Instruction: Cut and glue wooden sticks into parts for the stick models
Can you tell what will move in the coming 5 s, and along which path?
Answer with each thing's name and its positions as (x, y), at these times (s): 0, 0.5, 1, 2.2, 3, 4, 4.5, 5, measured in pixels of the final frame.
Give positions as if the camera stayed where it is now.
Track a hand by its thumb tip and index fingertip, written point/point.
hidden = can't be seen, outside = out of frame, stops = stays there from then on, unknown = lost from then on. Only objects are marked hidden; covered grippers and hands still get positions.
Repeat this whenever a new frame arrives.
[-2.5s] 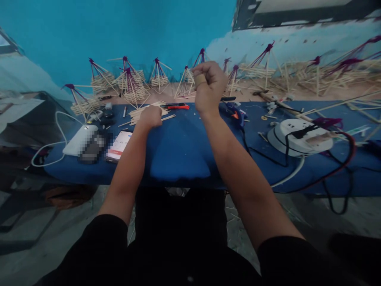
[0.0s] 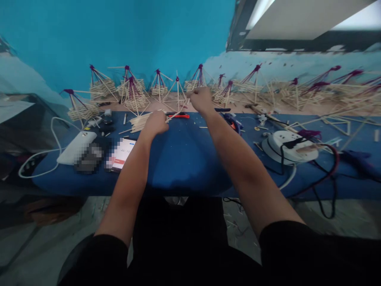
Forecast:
bundle of wooden sticks: (174, 116) (183, 111) (186, 114) (189, 115) stops
left hand: (164, 126)/(164, 127) (187, 116)/(188, 114) (191, 118)/(191, 118) (192, 127)/(192, 124) (192, 128)/(193, 124) (189, 137)/(190, 130) (189, 139)/(190, 132) (190, 140)/(189, 135)
right hand: (189, 95)/(189, 100) (181, 101)/(185, 111) (180, 103)/(185, 108) (184, 113)/(191, 110) (182, 116)/(192, 111) (181, 117)/(193, 111) (181, 118)/(193, 111) (183, 110)/(190, 112)

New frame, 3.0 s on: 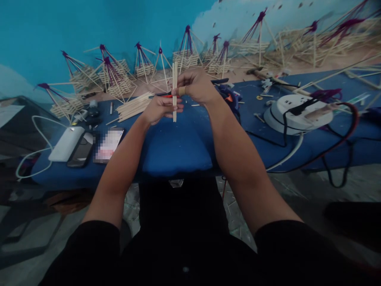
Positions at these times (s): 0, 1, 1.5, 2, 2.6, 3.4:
left hand: (180, 109)/(182, 103) (178, 119)/(179, 112) (179, 121)/(180, 113) (180, 122)/(180, 117) (180, 102)/(180, 100) (180, 102)/(180, 100)

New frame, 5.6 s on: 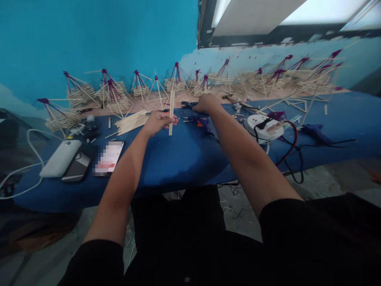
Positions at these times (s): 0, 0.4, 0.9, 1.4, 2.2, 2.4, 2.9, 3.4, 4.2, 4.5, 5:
bundle of wooden sticks: (171, 111) (172, 112) (172, 112) (172, 112) (172, 111) (175, 111) (175, 109) (231, 132) (265, 162) (262, 167) (227, 145)
dark blue cutting pliers: (190, 105) (191, 103) (206, 108) (212, 128) (199, 126) (196, 126) (205, 126) (248, 155) (266, 179) (261, 181) (231, 160)
left hand: (178, 120)/(177, 119) (178, 120)/(178, 120) (177, 120)/(177, 119) (177, 120)/(177, 118) (176, 122)/(177, 120) (177, 126)/(178, 123) (180, 125)/(179, 123) (220, 154)/(219, 149) (245, 177)/(242, 172) (245, 181)/(240, 175) (214, 160)/(210, 155)
right hand: (197, 109)/(200, 101) (200, 109)/(201, 103) (219, 114)/(219, 117) (221, 137)/(230, 143) unknown

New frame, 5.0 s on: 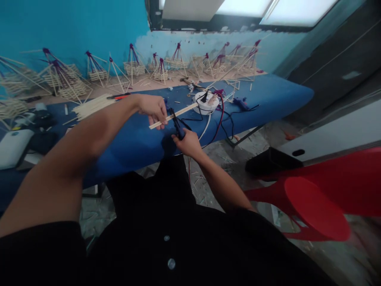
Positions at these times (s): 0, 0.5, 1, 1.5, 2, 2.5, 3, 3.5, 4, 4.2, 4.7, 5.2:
bundle of wooden sticks: (174, 115) (145, 112) (145, 122) (140, 127) (138, 121) (138, 121) (138, 121) (139, 120) (119, 114) (117, 114) (114, 114) (135, 117)
dark blue cutting pliers: (178, 126) (156, 116) (154, 122) (153, 119) (154, 89) (142, 94) (143, 93) (141, 89) (141, 101) (137, 111) (138, 113) (135, 86)
left hand: (167, 128)/(165, 126) (142, 121)/(144, 122) (145, 127)/(146, 127) (146, 128)/(146, 126) (144, 121)/(141, 121) (143, 122)/(142, 124) (142, 122)/(141, 120) (142, 120)/(140, 120) (117, 106)/(115, 108) (112, 106)/(109, 109) (108, 108)/(107, 109) (137, 116)/(136, 117)
right hand: (173, 136)/(177, 138) (157, 129)/(165, 126) (157, 134)/(166, 134) (157, 131)/(167, 130) (145, 113)/(149, 108) (138, 116)/(140, 111) (136, 117)/(140, 110) (137, 115)/(141, 108) (152, 114)/(150, 112) (150, 118)/(147, 114) (147, 119)/(144, 115) (133, 114)/(134, 105)

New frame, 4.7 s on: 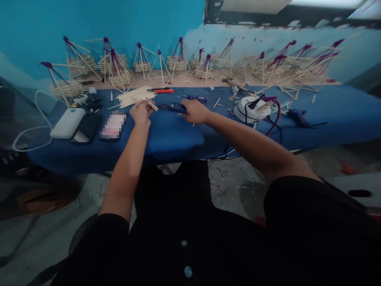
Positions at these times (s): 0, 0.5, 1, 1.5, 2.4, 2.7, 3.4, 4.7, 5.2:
bundle of wooden sticks: (152, 105) (173, 112) (174, 112) (174, 111) (174, 112) (173, 108) (171, 105) (176, 112) (179, 114)
dark blue cutting pliers: (175, 108) (182, 80) (184, 79) (182, 78) (182, 80) (187, 83) (182, 105) (195, 87) (189, 82)
left hand: (149, 98)/(148, 99) (175, 111)/(174, 112) (175, 111)/(174, 111) (177, 111)/(175, 111) (177, 111)/(174, 111) (173, 109)/(172, 109) (172, 106)/(171, 110) (178, 112)/(177, 111) (180, 113)/(178, 113)
right hand: (183, 116)/(180, 110) (172, 108)/(175, 99) (173, 110)/(176, 100) (175, 108)/(181, 99) (173, 108)/(177, 101) (186, 105)/(188, 97) (191, 121)/(192, 108) (186, 107)/(188, 105) (183, 108)/(180, 101)

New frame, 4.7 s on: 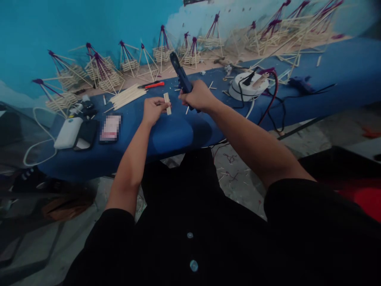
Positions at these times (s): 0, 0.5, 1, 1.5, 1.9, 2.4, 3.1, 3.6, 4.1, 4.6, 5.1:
bundle of wooden sticks: (167, 104) (171, 105) (150, 99) (150, 105) stops
dark blue cutting pliers: (182, 75) (175, 72) (217, 52) (204, 69) (185, 71) (183, 74) (179, 75) (193, 89) (192, 102) (190, 104) (189, 101)
short wooden stick: (187, 110) (187, 110) (187, 110) (189, 103) (177, 101) (178, 105) (178, 104) (177, 107) (180, 112) stops
short wooden stick: hidden hidden (203, 99) (199, 105) (179, 106) (177, 106) (177, 106) (177, 107) (180, 114) stops
left hand: (170, 104)/(169, 104) (172, 106)/(170, 106) (170, 103)/(168, 98) (181, 110)/(183, 103) (175, 105)/(176, 101) (178, 108)/(175, 105) (177, 108)/(178, 107) (181, 109)/(177, 106) (182, 115)/(176, 112) (183, 117)/(179, 113) (181, 113)/(178, 110)
right hand: (177, 97)/(178, 95) (174, 99)/(170, 93) (203, 87)/(211, 80) (197, 96)/(197, 91) (176, 99)/(178, 91) (177, 101)/(178, 94) (174, 101)/(177, 95) (199, 99)/(193, 87) (204, 107)/(193, 96) (203, 107)/(195, 99) (196, 107)/(199, 102)

